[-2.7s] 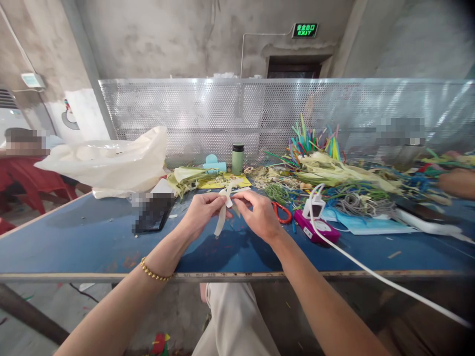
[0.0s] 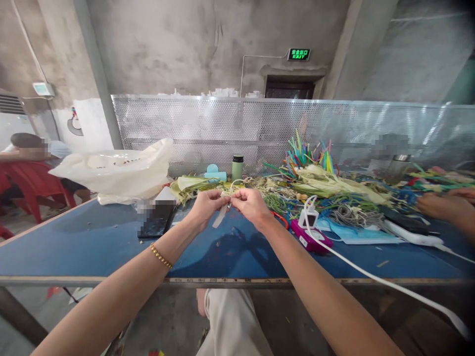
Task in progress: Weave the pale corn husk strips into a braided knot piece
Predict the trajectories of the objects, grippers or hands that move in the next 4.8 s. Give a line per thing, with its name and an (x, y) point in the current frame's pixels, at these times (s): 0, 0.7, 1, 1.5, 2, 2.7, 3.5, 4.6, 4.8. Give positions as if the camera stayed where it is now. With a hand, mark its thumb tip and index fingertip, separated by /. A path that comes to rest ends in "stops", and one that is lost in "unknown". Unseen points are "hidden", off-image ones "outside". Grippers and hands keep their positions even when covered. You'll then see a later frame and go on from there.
right hand: (230, 200)/(230, 203) (239, 200)/(239, 200) (232, 206)/(229, 207) (234, 199)/(232, 202) (237, 197)/(239, 203) (239, 197)/(241, 204) (240, 201)/(240, 204) (239, 199)/(235, 199) (238, 200)/(237, 205)

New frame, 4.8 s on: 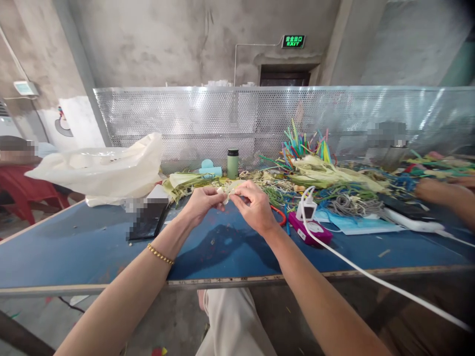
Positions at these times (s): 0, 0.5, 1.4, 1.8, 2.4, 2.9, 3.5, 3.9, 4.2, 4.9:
pale corn husk knot piece: (226, 193) (227, 197) (226, 201) (228, 202) (226, 198) (224, 197) (227, 199) stops
left hand: (230, 196)/(226, 200) (233, 200)/(228, 207) (230, 206)/(221, 214) (232, 210)/(221, 213) (226, 201)/(220, 208) (223, 200)/(218, 205) (230, 203)/(224, 210) (232, 204)/(225, 211) (233, 206)/(223, 214) (234, 208)/(222, 215)
right hand: (232, 195)/(231, 200) (231, 196)/(234, 200) (230, 203)/(238, 210) (230, 203)/(241, 213) (232, 200)/(235, 211) (230, 204)/(227, 198) (230, 198)/(229, 201) (232, 199)/(230, 202) (233, 202)/(232, 204) (233, 202)/(232, 196)

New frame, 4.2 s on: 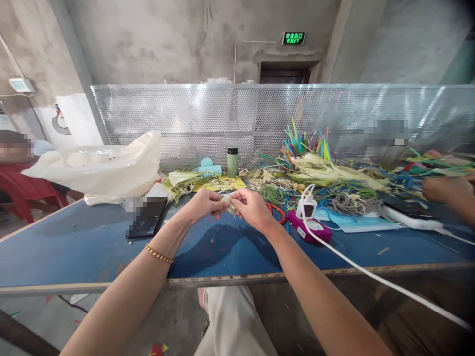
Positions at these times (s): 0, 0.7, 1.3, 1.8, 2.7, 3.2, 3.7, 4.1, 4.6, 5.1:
pale corn husk knot piece: (228, 201) (228, 200) (228, 199) (229, 201) (234, 210) (230, 199) (232, 200) (231, 198) (233, 210) (230, 199)
left hand: (233, 204)/(223, 212) (234, 207)/(222, 213) (233, 202)/(224, 210) (236, 207)/(221, 212) (235, 221)/(226, 224) (235, 204)/(227, 209) (237, 207)/(228, 213) (234, 199)/(229, 207) (239, 217)/(229, 222) (234, 199)/(232, 207)
right hand: (232, 201)/(231, 202) (233, 201)/(232, 195) (233, 198)/(233, 192) (233, 201)/(232, 191) (231, 195)/(230, 196) (234, 192)/(238, 200) (237, 189)/(240, 196) (233, 192)/(237, 200) (230, 198)/(232, 204) (232, 191)/(234, 200)

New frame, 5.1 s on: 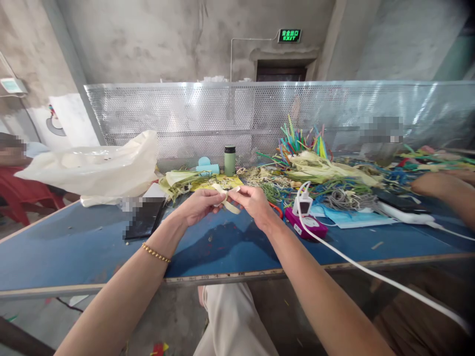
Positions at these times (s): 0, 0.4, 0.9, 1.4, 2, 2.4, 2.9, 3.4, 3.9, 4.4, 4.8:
pale corn husk knot piece: (226, 198) (227, 203) (229, 200) (221, 191) (220, 191) (218, 190) (224, 195) (223, 196) (222, 196) (226, 196) (226, 196)
left hand: (230, 197)/(229, 205) (231, 198)/(226, 210) (232, 202)/(229, 212) (227, 191)/(223, 199) (224, 187)/(217, 197) (223, 187)/(215, 198) (228, 192)/(219, 203) (225, 190)/(219, 197) (228, 190)/(220, 200) (234, 196)/(226, 202) (235, 200)/(232, 205)
right hand: (228, 189)/(231, 198) (231, 192)/(237, 202) (233, 190)/(239, 200) (224, 197)/(229, 208) (225, 203)/(227, 210) (227, 194)/(230, 202) (227, 197)/(227, 198) (224, 196)/(227, 197) (225, 194)/(227, 197) (229, 189)/(234, 198) (233, 188)/(239, 200)

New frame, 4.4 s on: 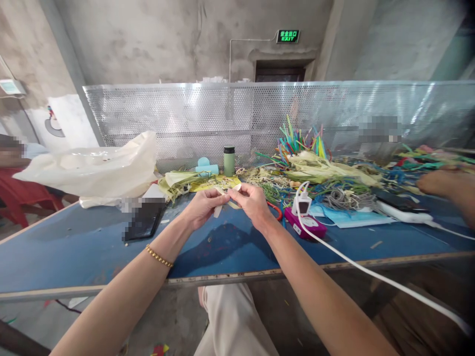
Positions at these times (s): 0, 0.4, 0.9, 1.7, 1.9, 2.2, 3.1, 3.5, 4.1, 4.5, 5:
left hand: (233, 196)/(225, 202) (235, 200)/(232, 206) (237, 211)/(234, 216) (236, 209)/(229, 213) (235, 206)/(228, 211) (230, 194)/(225, 202) (233, 201)/(229, 210) (228, 195)/(225, 202) (227, 195)/(223, 203) (228, 196)/(226, 196) (228, 193)/(227, 197)
right hand: (229, 189)/(233, 198) (232, 189)/(239, 200) (225, 195)/(227, 202) (227, 195)/(231, 198) (228, 192)/(231, 197) (228, 194)/(230, 198) (232, 194)/(234, 198) (226, 197)/(229, 205) (228, 196)/(229, 201) (233, 189)/(234, 193) (225, 197)/(227, 205)

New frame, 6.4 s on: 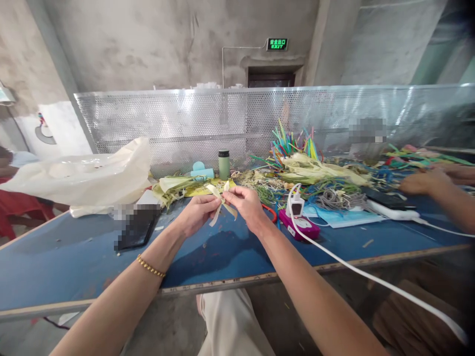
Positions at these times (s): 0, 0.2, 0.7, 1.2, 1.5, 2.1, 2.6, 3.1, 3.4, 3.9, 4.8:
pale corn husk knot piece: (221, 198) (221, 198) (223, 202) (221, 202) (221, 207) (222, 206) (223, 209) (216, 197) (218, 200) (220, 197) (222, 202)
left hand: (225, 199)/(221, 210) (225, 199)/(218, 211) (229, 204)/(224, 212) (226, 203)/(222, 210) (227, 210)/(226, 216) (228, 212)/(226, 212) (229, 216)/(225, 217) (220, 200)/(218, 199) (224, 201)/(221, 206) (224, 198)/(219, 208) (225, 200)/(224, 208)
right hand: (224, 192)/(226, 201) (223, 193)/(227, 202) (225, 194)/(230, 202) (227, 192)/(229, 200) (221, 197)/(224, 201) (220, 200)/(223, 203) (221, 200)/(223, 205) (222, 198)/(222, 204) (223, 201)/(222, 204) (223, 201)/(222, 205) (223, 193)/(227, 201)

